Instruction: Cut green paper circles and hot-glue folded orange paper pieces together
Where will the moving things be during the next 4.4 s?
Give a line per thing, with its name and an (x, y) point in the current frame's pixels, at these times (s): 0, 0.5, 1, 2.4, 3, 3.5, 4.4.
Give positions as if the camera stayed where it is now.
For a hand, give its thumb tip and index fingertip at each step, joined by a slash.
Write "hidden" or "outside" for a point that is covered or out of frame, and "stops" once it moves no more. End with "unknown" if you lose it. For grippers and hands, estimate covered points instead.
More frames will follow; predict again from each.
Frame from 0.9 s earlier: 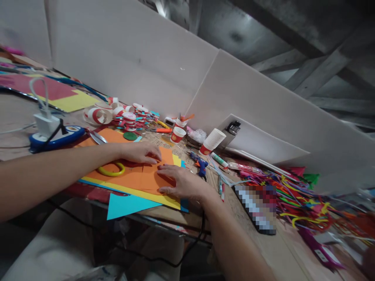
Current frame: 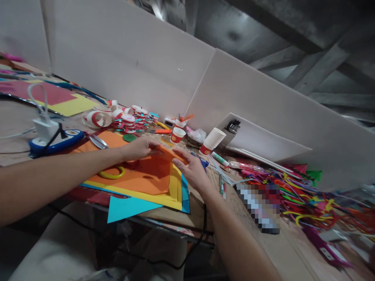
orange paper strip: (171, 154) (172, 150) (171, 151) (183, 142) (182, 139) (179, 144) (172, 138)
left hand: (164, 154)/(167, 155) (165, 154)/(169, 155) (163, 148)/(166, 148) (161, 154)/(165, 156) (161, 144)/(163, 144) (164, 151)/(161, 156) (164, 150)/(166, 152)
right hand: (172, 160)/(170, 150) (180, 155)/(177, 154) (179, 156)/(178, 156) (193, 147)/(188, 142) (184, 151)/(182, 153) (182, 153)/(182, 149) (177, 160)/(174, 156)

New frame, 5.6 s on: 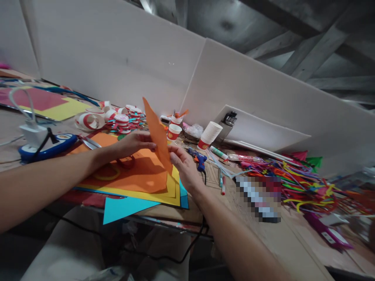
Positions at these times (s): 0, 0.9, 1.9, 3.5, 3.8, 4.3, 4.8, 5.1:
orange paper strip: (158, 137) (157, 158) (159, 163) (159, 158) (158, 157) (156, 156) (158, 156) (159, 157)
blue hot glue gun: (199, 158) (199, 158) (199, 158) (201, 153) (204, 143) (181, 156) (180, 157) (186, 156)
left hand: (158, 146)/(159, 147) (135, 157)/(151, 158) (148, 174)/(153, 172) (154, 159)/(148, 161) stops
right hand: (169, 154)/(164, 150) (172, 169)/(165, 171) (162, 177)/(161, 174) (199, 156)/(199, 156) (200, 154)/(199, 145) (180, 166)/(180, 165) (182, 166)/(181, 163) (187, 165)/(187, 163)

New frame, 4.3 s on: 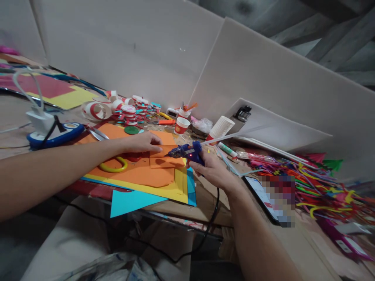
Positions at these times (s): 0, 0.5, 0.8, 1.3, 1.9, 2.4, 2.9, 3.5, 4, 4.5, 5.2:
blue hot glue gun: (191, 152) (190, 153) (195, 152) (193, 152) (178, 153) (173, 152) (184, 154) (177, 154) (172, 155) (193, 153) (196, 155)
right hand: (189, 162)/(188, 161) (191, 162)/(190, 159) (196, 161)/(196, 159) (193, 161)/(193, 160) (178, 163)/(178, 158) (172, 164)/(171, 157) (182, 163)/(181, 160) (177, 165)/(175, 160) (171, 166)/(170, 159) (193, 163)/(194, 163) (196, 164)/(197, 166)

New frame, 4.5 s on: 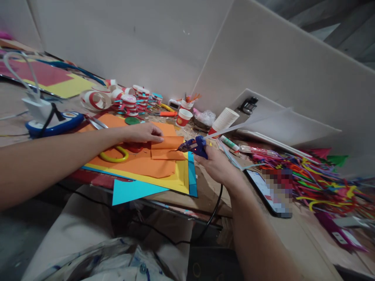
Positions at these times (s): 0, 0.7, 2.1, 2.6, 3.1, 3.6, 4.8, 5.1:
orange paper strip: (168, 143) (168, 143) (168, 143) (168, 143) (167, 143) (165, 135) (168, 144) (168, 145)
blue hot glue gun: (195, 145) (199, 147) (197, 145) (196, 148) (193, 147) (174, 145) (203, 146) (209, 146)
left hand: (164, 143)/(154, 144) (164, 144)/(154, 144) (163, 143)/(155, 145) (163, 144)/(155, 145) (163, 143)/(154, 144) (164, 143)/(156, 145) (163, 152)/(163, 148) (162, 153)/(164, 146)
right hand: (195, 155)/(196, 155) (198, 156)/(200, 158) (197, 154)/(197, 153) (195, 156)/(193, 154) (193, 157)/(191, 156) (173, 157)/(172, 151) unknown

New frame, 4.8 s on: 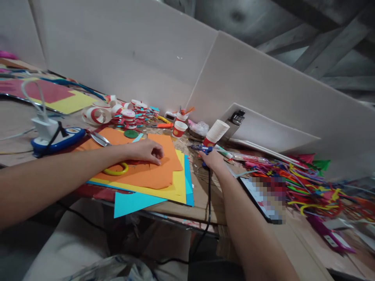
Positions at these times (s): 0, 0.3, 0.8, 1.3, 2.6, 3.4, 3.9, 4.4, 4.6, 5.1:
blue hot glue gun: (197, 156) (203, 156) (203, 156) (203, 156) (203, 156) (203, 156) (201, 155) (205, 146) (210, 141) (192, 156)

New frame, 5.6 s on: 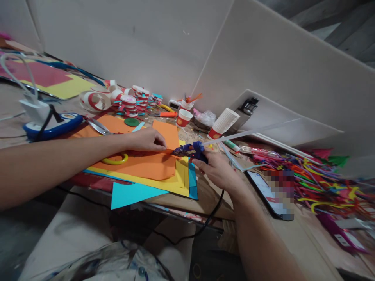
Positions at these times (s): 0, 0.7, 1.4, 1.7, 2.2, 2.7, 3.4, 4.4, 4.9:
blue hot glue gun: (193, 150) (193, 150) (191, 150) (181, 149) (181, 149) (172, 147) (172, 149) (192, 150) (193, 151)
left hand: (165, 150)/(163, 152) (165, 149)/(161, 152) (159, 150)/(161, 151) (158, 150)/(159, 151) (159, 149)/(157, 151) (157, 147)/(156, 150) stops
right hand: (193, 160)/(191, 157) (193, 158)/(191, 155) (190, 158)/(189, 156) (182, 158)/(182, 157) (181, 158)/(180, 155) (172, 155)/(172, 151) (171, 158)/(172, 152) (191, 159)/(192, 160) (192, 159)/(192, 159)

